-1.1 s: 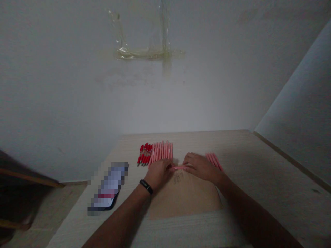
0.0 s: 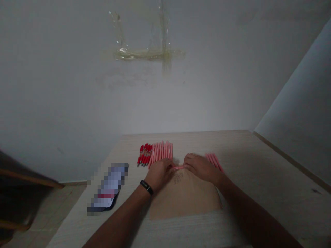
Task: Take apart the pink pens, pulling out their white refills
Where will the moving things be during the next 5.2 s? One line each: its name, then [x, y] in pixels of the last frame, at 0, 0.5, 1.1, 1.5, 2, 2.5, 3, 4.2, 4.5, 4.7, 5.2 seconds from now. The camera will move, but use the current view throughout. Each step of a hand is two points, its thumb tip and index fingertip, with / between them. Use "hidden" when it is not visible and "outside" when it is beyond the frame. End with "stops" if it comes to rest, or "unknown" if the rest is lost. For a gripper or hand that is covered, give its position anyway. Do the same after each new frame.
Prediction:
pink pen barrel half: [174, 168] [174, 168] [174, 169] [174, 168] [174, 169] [174, 169] [173, 168] [175, 177] stops
pink pen tip half: [183, 167] [183, 167] [183, 168] [184, 168] [184, 169] [187, 169] [190, 168] [192, 168] [188, 170] [188, 168] [191, 165]
right hand: [184, 167]/[186, 168] [184, 168]/[185, 169] [182, 169]/[184, 170] [184, 171]/[185, 168] [182, 172]/[181, 170] [185, 171]/[183, 170] [187, 169]/[186, 168] [190, 170]/[188, 169] [185, 172]/[182, 171] [186, 170]/[184, 168] [190, 167]/[189, 166]

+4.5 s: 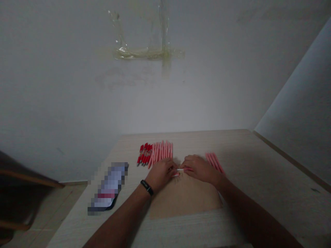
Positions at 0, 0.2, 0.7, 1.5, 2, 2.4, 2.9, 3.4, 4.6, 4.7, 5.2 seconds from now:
pink pen tip half: [188, 169] [188, 167] [191, 164] [191, 164] [194, 171] [194, 171] [194, 172] [193, 169] [189, 170] stops
left hand: [178, 171]/[177, 171] [179, 172]/[176, 171] [171, 170]/[170, 170] [172, 172]/[169, 171] [171, 171]/[169, 171] [171, 171]/[169, 171] [171, 171]/[169, 170] [168, 171]/[167, 171] [174, 174]/[171, 173] [177, 175]/[172, 173] [174, 179]/[172, 177]
right hand: [185, 171]/[182, 170] [185, 170]/[184, 168] [190, 167]/[189, 166] [192, 168]/[189, 166] [191, 166]/[190, 165] [191, 168]/[188, 165] [190, 167]/[189, 167] [190, 168]/[190, 168] [188, 173]/[189, 172] stops

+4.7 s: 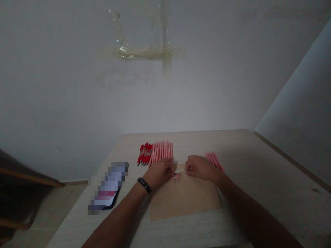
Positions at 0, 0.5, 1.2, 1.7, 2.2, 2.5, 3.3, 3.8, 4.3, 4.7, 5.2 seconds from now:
pink pen barrel half: [175, 176] [176, 177] [176, 177] [177, 174] [174, 169] [174, 168] [173, 170] [173, 172] [174, 170] stops
pink pen tip half: [190, 169] [190, 170] [190, 174] [184, 174] [184, 168] [184, 170] [182, 173] [182, 173] [183, 171] stops
white pen refill: [177, 172] [177, 173] [177, 173] [178, 172] [177, 184] stops
left hand: [177, 174]/[172, 173] [174, 179]/[172, 177] [176, 178]/[172, 177] [177, 176]/[175, 173] [171, 171]/[171, 169] stops
right hand: [189, 173]/[189, 172] [189, 173]/[190, 171] [189, 179]/[190, 177] [182, 174]/[183, 174] [186, 170]/[187, 169] [185, 172]/[186, 170] [176, 173]/[182, 173] [176, 173]/[181, 172] [182, 172]/[184, 171] [184, 173]/[185, 172] [181, 171]/[182, 171]

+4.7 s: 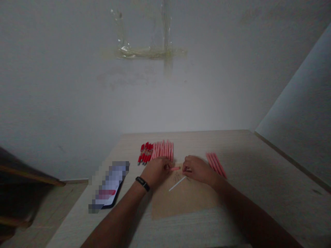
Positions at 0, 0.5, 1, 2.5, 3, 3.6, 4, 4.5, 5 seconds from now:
pink pen barrel half: [174, 169] [174, 169] [174, 167] [172, 168] [171, 170] [169, 173] [172, 170] [172, 170] [175, 169]
pink pen tip half: [186, 169] [183, 170] [182, 171] [186, 169] [194, 170] [194, 169] [195, 169] [194, 170] [188, 173]
left hand: [170, 170]/[170, 171] [172, 170]/[171, 170] [172, 168]/[172, 168] [175, 167]/[172, 170] [173, 172]/[173, 165] [171, 166]/[169, 165] [175, 176]/[172, 169] [174, 175]/[171, 169] [177, 170]/[176, 170]
right hand: [184, 172]/[185, 172] [181, 171]/[182, 171] [180, 171]/[182, 171] [183, 169]/[185, 170] [188, 163]/[189, 164] [193, 164]/[195, 164] [194, 166]/[198, 167] [192, 165]/[195, 164] [185, 175]/[186, 174]

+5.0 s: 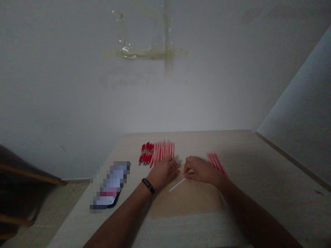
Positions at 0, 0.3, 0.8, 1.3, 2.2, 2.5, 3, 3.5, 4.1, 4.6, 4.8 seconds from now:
pink pen tip half: [188, 173] [188, 173] [188, 173] [189, 173] [190, 167] [187, 170] [185, 168] [189, 166] [190, 165] [188, 167] [188, 169]
left hand: [178, 171]/[176, 170] [178, 175]/[178, 175] [177, 176]/[178, 176] [178, 176]/[179, 177] [178, 171]/[177, 171] [179, 172]/[179, 173] [179, 171]/[179, 172] [174, 167]/[171, 168] [176, 170]/[172, 170] [179, 170]/[177, 171] [180, 171]/[177, 172]
right hand: [185, 176]/[186, 174] [186, 176]/[186, 176] [189, 175]/[187, 174] [190, 176]/[188, 176] [189, 169]/[189, 169] [185, 171]/[186, 171] [184, 172]/[184, 171] [188, 167]/[187, 167] [188, 166]/[187, 166] [185, 168]/[185, 169] [184, 170]/[185, 170]

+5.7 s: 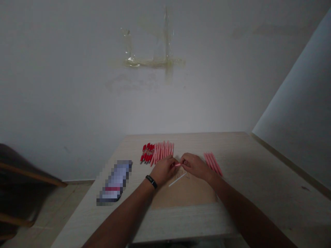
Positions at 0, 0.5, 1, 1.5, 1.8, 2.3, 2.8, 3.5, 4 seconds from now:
pink pen tip half: [185, 164] [187, 165] [184, 172] [185, 167] [186, 165] [188, 164] [193, 168] stops
white pen refill: [178, 180] [178, 180] [176, 181] [178, 171] [180, 166] stops
left hand: [180, 166]/[179, 166] [178, 164]/[177, 165] [174, 168]/[176, 168] [179, 167]/[178, 168] [178, 167]/[177, 168] [176, 166]/[175, 167] [174, 165]/[172, 166] stops
right hand: [184, 165]/[182, 165] [185, 167]/[184, 167] [183, 177]/[181, 176] [184, 170]/[183, 169] [184, 166]/[184, 166] [185, 166]/[184, 164] [188, 164]/[187, 164] [191, 163]/[192, 164] [191, 158]/[187, 154]

